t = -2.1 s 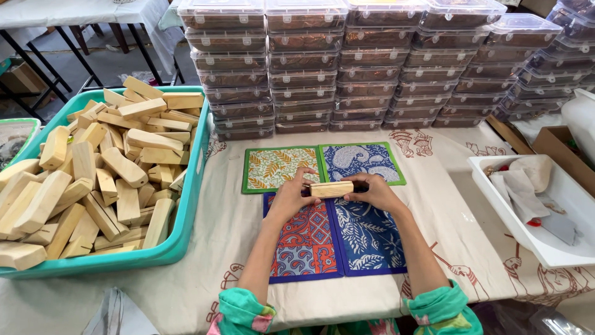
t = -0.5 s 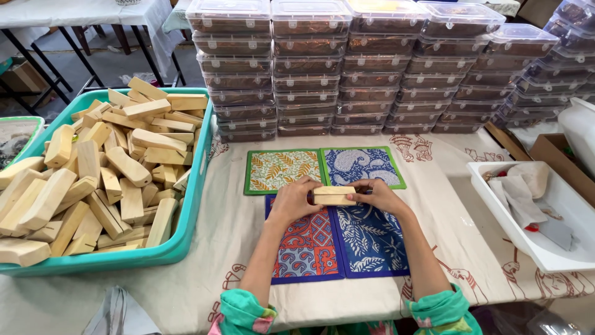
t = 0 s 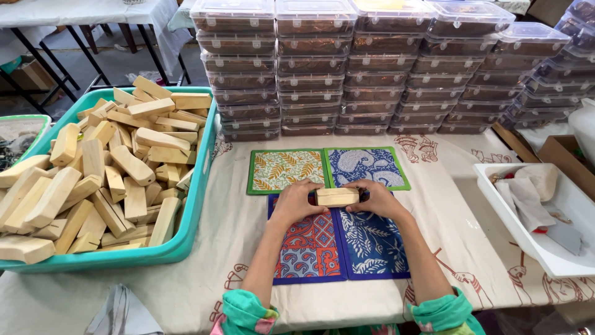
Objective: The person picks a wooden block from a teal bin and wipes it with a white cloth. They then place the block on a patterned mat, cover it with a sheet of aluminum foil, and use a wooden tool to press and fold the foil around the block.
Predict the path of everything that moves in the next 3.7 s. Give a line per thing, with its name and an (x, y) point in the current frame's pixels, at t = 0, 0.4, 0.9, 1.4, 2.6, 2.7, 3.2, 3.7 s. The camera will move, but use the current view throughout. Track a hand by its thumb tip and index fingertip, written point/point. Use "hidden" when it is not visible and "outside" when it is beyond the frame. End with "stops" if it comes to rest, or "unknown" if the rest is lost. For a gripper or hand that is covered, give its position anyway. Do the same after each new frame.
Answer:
left hand: (326, 212)/(321, 187) (329, 200)/(322, 182) (324, 188)/(321, 180) (325, 199)/(321, 181) (325, 202)/(321, 183) (326, 202)/(321, 183) stops
right hand: (347, 212)/(344, 188) (347, 205)/(344, 180) (347, 202)/(344, 177) (345, 200)/(342, 178) (345, 204)/(343, 183) (345, 204)/(344, 184) (344, 203)/(343, 183) (427, 201)/(426, 180)

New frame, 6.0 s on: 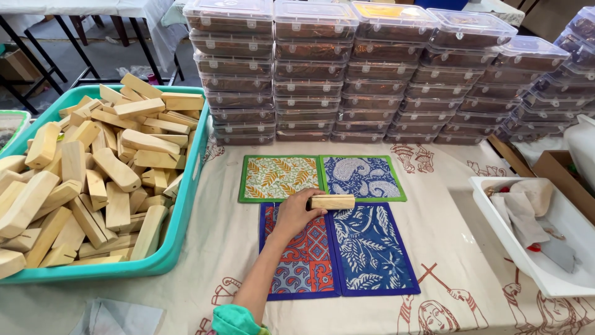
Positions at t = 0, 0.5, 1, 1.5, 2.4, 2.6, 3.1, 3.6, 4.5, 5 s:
silver and copper foil sheet: hidden hidden (583, 108) (399, 167) (363, 212) (338, 203) (316, 194) (278, 188) (289, 187) (316, 183)
left hand: (326, 214)/(323, 193) (327, 215)/(323, 195) (327, 213)/(323, 193) (334, 204)/(321, 177) (331, 178)/(326, 181) (306, 167)/(297, 162) (315, 183)/(301, 154) (293, 196)/(287, 187) (301, 177)/(293, 150) (319, 183)/(320, 157)

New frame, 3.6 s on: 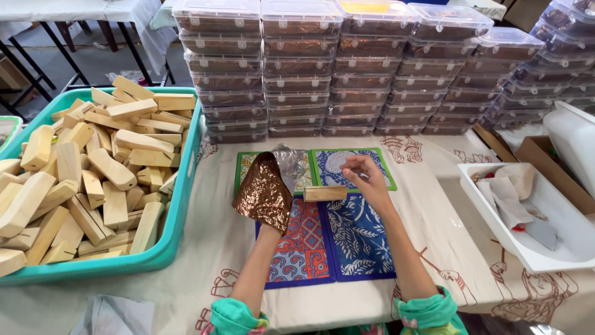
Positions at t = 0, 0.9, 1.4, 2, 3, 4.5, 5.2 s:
bundle of pale wooden blocks: (325, 194) (325, 194) (325, 194) hidden hidden (327, 178) (324, 196)
silver and copper foil sheet: (270, 186) (279, 183) (305, 177) (328, 179) (345, 173) (315, 180) (318, 181)
left hand: (285, 193)/(279, 184) (290, 173)/(281, 145) (308, 177)/(308, 151) (328, 192)/(317, 157) (328, 194)/(345, 175) (319, 209)/(321, 192) (316, 212)/(320, 186)
right hand: (347, 170)/(349, 160) (338, 172)/(328, 167) (348, 162)/(326, 156) (363, 156)/(341, 160) (382, 156)/(388, 144) (337, 191)/(333, 172) (331, 207)/(329, 191)

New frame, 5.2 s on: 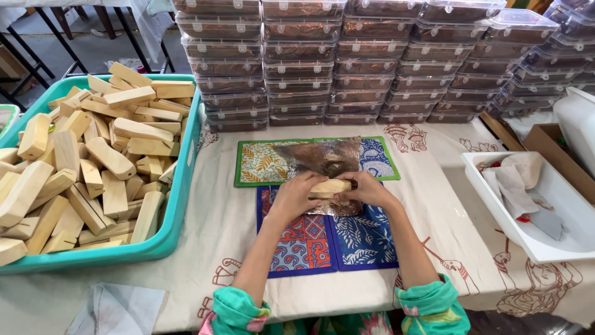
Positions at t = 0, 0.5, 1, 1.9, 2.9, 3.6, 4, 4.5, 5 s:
silver and copper foil sheet: (324, 172) (324, 189) (325, 177) (323, 168) (322, 175) (324, 166) (318, 174) (317, 174) (322, 169)
left hand: (322, 204)/(325, 178) (319, 199)/(325, 178) (316, 201)/(319, 176) (316, 205)/(315, 180) (319, 215)/(318, 210) (313, 210)/(311, 208) (321, 217)/(319, 209) (318, 212)/(317, 207) (325, 204)/(316, 184)

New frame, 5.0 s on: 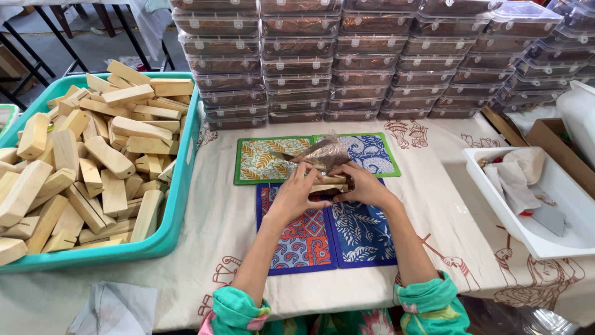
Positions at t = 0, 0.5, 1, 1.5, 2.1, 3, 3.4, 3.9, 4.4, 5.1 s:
left hand: (326, 201)/(316, 181) (319, 196)/(316, 179) (317, 198)/(313, 183) (315, 193)/(314, 183) (315, 194)/(314, 182) (325, 186)/(319, 180) (325, 203)/(323, 183) stops
right hand: (337, 203)/(332, 175) (335, 195)/(331, 177) (336, 183)/(334, 180) (335, 206)/(331, 179) (339, 193)/(334, 182) (339, 186)/(337, 179) (340, 184)/(338, 180) (340, 181)/(338, 181) (340, 182)/(338, 179) (339, 194)/(338, 178)

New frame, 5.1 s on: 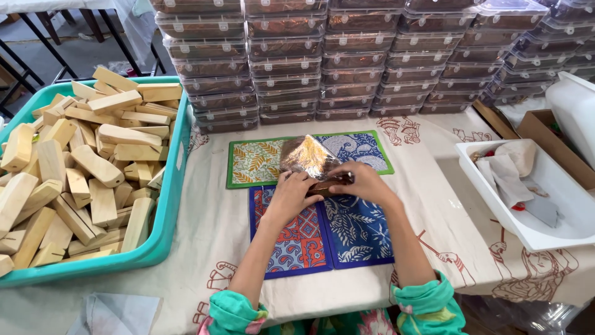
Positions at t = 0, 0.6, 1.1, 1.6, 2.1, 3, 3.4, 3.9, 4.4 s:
left hand: (321, 199)/(316, 183) (323, 199)/(317, 183) (323, 199)/(317, 182) (323, 199)/(316, 182) (320, 196)/(316, 175) (288, 166)/(269, 157) (297, 170)/(291, 177) (309, 184)/(292, 167) (308, 181)/(295, 171)
right hand: (332, 192)/(330, 176) (357, 180)/(354, 166) (350, 166)/(359, 160) (335, 180)/(336, 166) (329, 198)/(324, 178) (330, 198)/(322, 179) (329, 198)/(323, 179) (327, 198)/(322, 179) (332, 181)/(341, 151)

